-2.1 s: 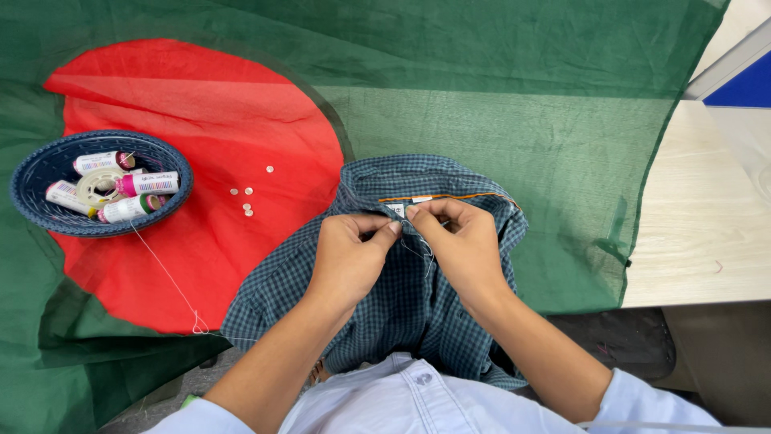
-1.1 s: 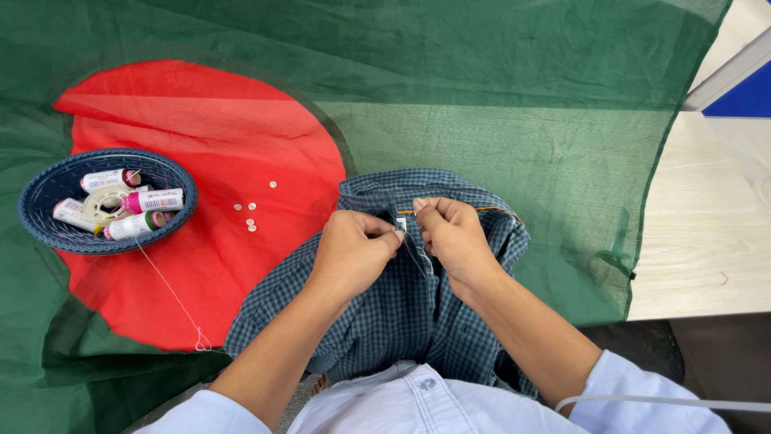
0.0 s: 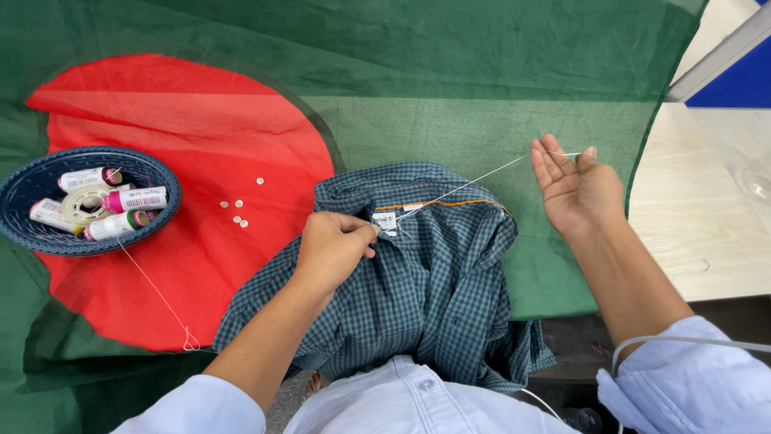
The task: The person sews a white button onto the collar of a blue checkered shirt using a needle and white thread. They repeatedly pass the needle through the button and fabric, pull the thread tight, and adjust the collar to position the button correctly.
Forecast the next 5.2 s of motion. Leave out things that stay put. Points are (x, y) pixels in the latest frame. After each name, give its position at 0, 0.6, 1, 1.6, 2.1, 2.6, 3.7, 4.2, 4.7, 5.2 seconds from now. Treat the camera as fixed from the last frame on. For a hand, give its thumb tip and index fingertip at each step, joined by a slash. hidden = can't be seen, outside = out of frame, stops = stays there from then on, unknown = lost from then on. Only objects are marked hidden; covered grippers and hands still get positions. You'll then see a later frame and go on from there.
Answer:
blue checkered shirt: (398, 289) (389, 286) (375, 286) (369, 293) (368, 296) (371, 292) (383, 283) stops
needle with white thread: (569, 154) (650, 147) (612, 127) (406, 204) (417, 196) (373, 219) (367, 213) (373, 215) (384, 221) (383, 222)
left hand: (373, 229)/(377, 234) (361, 229)/(365, 232) (349, 227)/(355, 230) (342, 229)/(348, 233) (343, 231)/(349, 234) (346, 231)/(350, 235) (361, 230)/(362, 240) (374, 229)/(377, 209) (373, 230)/(375, 229) (375, 228)/(379, 230)
right hand: (593, 150)/(570, 148) (684, 147)/(649, 144) (619, 118)/(616, 121) (411, 207)/(408, 198) (419, 186)/(418, 179) (377, 227)/(368, 207) (375, 215)/(367, 221) (384, 212)/(378, 215) (394, 216)/(388, 224) (397, 220)/(391, 226)

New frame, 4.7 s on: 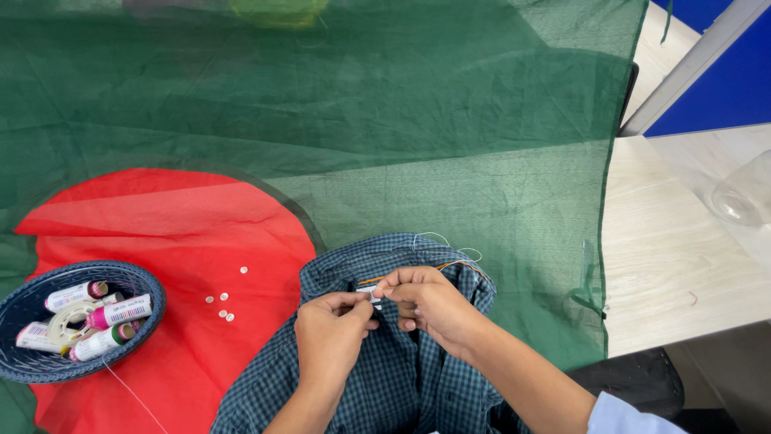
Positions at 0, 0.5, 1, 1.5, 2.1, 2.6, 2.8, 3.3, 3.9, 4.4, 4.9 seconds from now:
needle with white thread: (376, 292) (375, 293) (405, 275) (437, 245) (431, 232) (430, 203) (456, 200) (391, 284) (390, 286) (388, 286) (382, 283)
silver cutter blade: hidden hidden hidden hidden hidden hidden hidden hidden hidden (578, 191) (511, 235)
left hand: (365, 302)/(368, 299) (368, 300)/(372, 300) (367, 311)/(366, 309) (364, 319)/(362, 318) (363, 320)/(362, 312) (376, 311)/(375, 309) (373, 299)/(374, 300) (379, 283)/(381, 281) (378, 287)/(380, 285) (375, 284)/(376, 283) (372, 287)/(373, 286)
right hand: (385, 286)/(380, 295) (388, 289)/(383, 296) (410, 271)/(412, 280) (443, 243)/(446, 252) (439, 224)/(441, 233) (438, 197)/(436, 206) (459, 197)/(455, 200) (598, 252)/(606, 254) (589, 281)/(599, 282) (586, 221)/(596, 223) (509, 241)/(516, 234)

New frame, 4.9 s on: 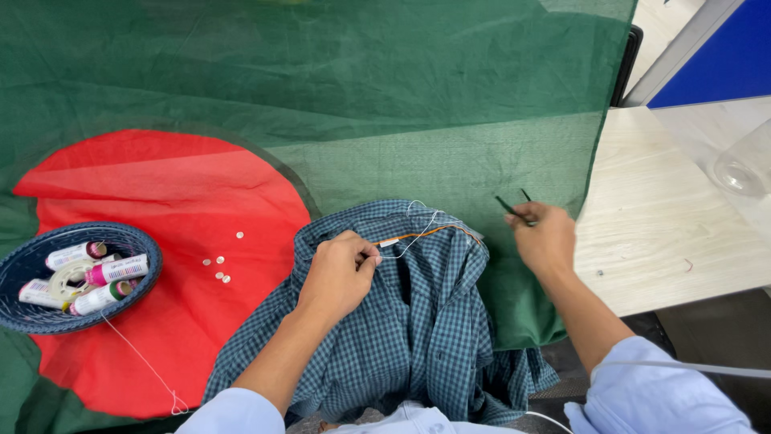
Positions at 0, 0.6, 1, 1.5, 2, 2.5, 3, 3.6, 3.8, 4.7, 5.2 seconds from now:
needle with white thread: (383, 256) (375, 254) (352, 261) (346, 264) (358, 263) (369, 267) (365, 270) (358, 264) (358, 269) (369, 243) (368, 249)
silver cutter blade: (514, 211) (477, 234) (476, 233) (473, 224) (394, 216) (374, 230) (375, 213) (377, 204) (385, 201) (380, 186) (381, 193)
left hand: (374, 258)/(375, 259) (367, 260)/(366, 258) (343, 273)/(344, 270) (340, 270)/(339, 271) (347, 271)/(345, 265) (359, 270)/(359, 264) (353, 278)/(354, 270) (339, 280)/(345, 272) (340, 281)/(341, 271) (349, 283)/(361, 279) (346, 297)/(349, 293)
right hand: (512, 217)/(520, 210) (480, 240)/(470, 225) (477, 240)/(471, 230) (492, 239)/(489, 230) (401, 241)/(397, 247) (378, 250)/(374, 260) (379, 237)/(375, 241) (382, 228)/(379, 230) (389, 225)/(385, 229) (382, 209)/(378, 212) (384, 215)/(379, 217)

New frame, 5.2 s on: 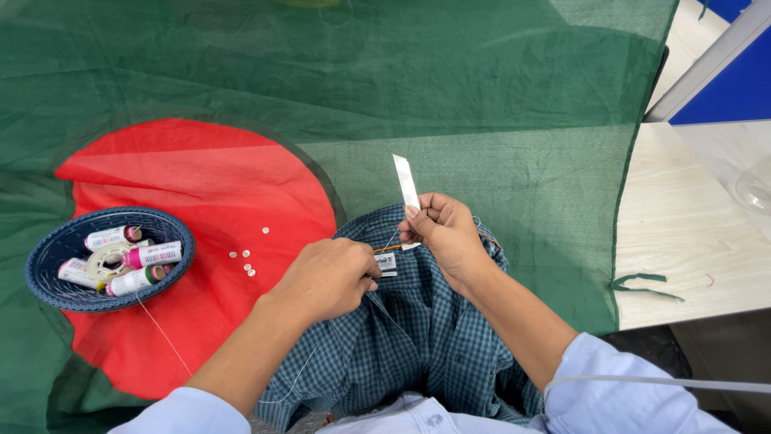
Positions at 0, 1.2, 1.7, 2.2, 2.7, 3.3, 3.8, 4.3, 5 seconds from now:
needle with white thread: (392, 240) (366, 247) (367, 245) (366, 244) (363, 244) (355, 241) (360, 223) (362, 224) (381, 229)
silver cutter blade: (407, 186) (389, 243) (386, 248) (384, 249) (382, 251) (391, 245) (384, 258) (372, 260) (369, 257)
left hand: (369, 285)/(372, 282) (367, 268)/(377, 239) (368, 265)/(376, 233) (369, 265)/(376, 233) (367, 265)/(373, 231) (358, 264)/(364, 225) (355, 231)/(360, 215) (357, 229)/(364, 212) (365, 231)/(382, 220)
right hand: (409, 208)/(403, 210) (408, 252)/(402, 240) (403, 252)/(398, 245) (406, 253)/(395, 244) (412, 254)/(390, 243) (400, 259)/(395, 262) (393, 270)/(385, 276) (378, 268)/(371, 275) (371, 259)/(367, 265)

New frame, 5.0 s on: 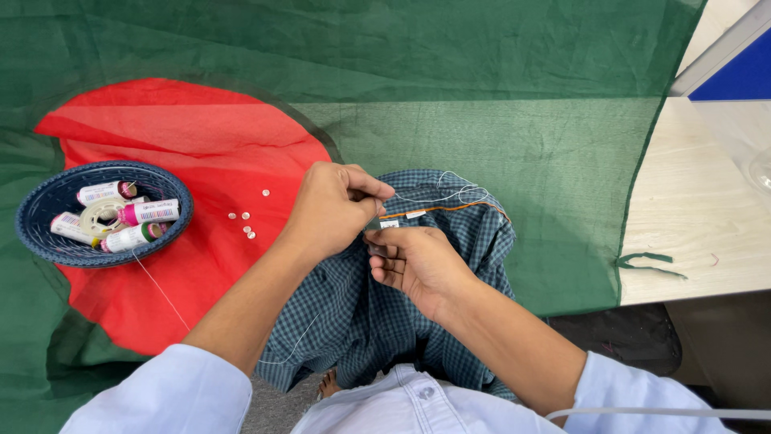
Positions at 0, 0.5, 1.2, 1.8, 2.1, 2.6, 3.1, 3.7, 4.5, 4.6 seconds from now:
needle with white thread: (385, 201) (396, 165) (356, 111) (380, 131) (409, 152) (399, 179) (406, 181) (415, 192) (416, 202) (412, 201)
silver cutter blade: (373, 228) (354, 225) (509, 195) (521, 197) stops
left hand: (369, 203)/(388, 191) (383, 163)/(401, 154) (343, 102)/(338, 93) (384, 132)/(378, 114) (398, 140)/(391, 124) (393, 168)/(389, 161) (400, 179)/(405, 148) (405, 182)/(407, 192) (408, 202)/(407, 207) (408, 195)/(409, 204)
right hand: (375, 232)/(370, 238) (367, 232)/(358, 236) (515, 213)/(504, 216) (515, 218)/(534, 211) (464, 170)/(464, 164) (407, 186)/(407, 198) (418, 176)/(416, 189) (427, 186)/(428, 198) (419, 207)/(420, 223) (421, 200)/(419, 213)

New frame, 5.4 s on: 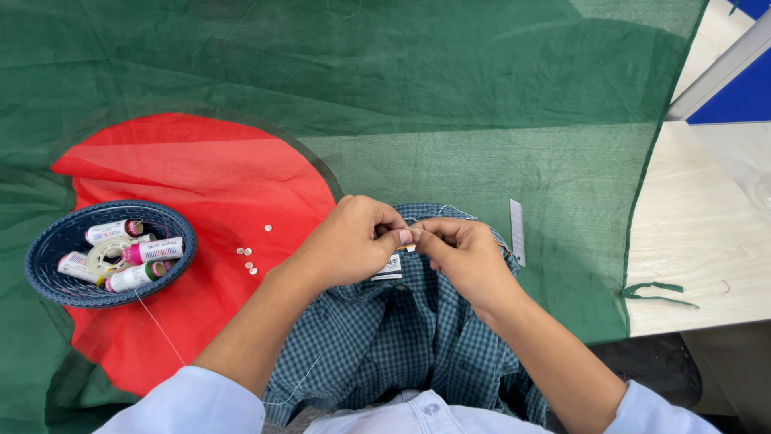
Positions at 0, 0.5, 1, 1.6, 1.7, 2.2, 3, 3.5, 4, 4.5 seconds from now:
needle with white thread: (412, 234) (408, 241) (435, 233) (430, 251) (429, 252) (423, 249) (420, 249) stops
left hand: (404, 238)/(404, 242) (402, 222)/(407, 226) (426, 259)/(426, 265) (421, 249)/(428, 255) (421, 247)/(428, 254) (412, 247)/(418, 252) stops
right hand: (413, 234)/(405, 238) (411, 264)/(411, 269) (446, 216)/(440, 217) (425, 260)/(428, 261) (425, 261)/(427, 260) (428, 261)/(429, 261) (427, 261)/(439, 264) (427, 262)/(437, 264) (425, 262)/(427, 260) (425, 259)/(427, 260)

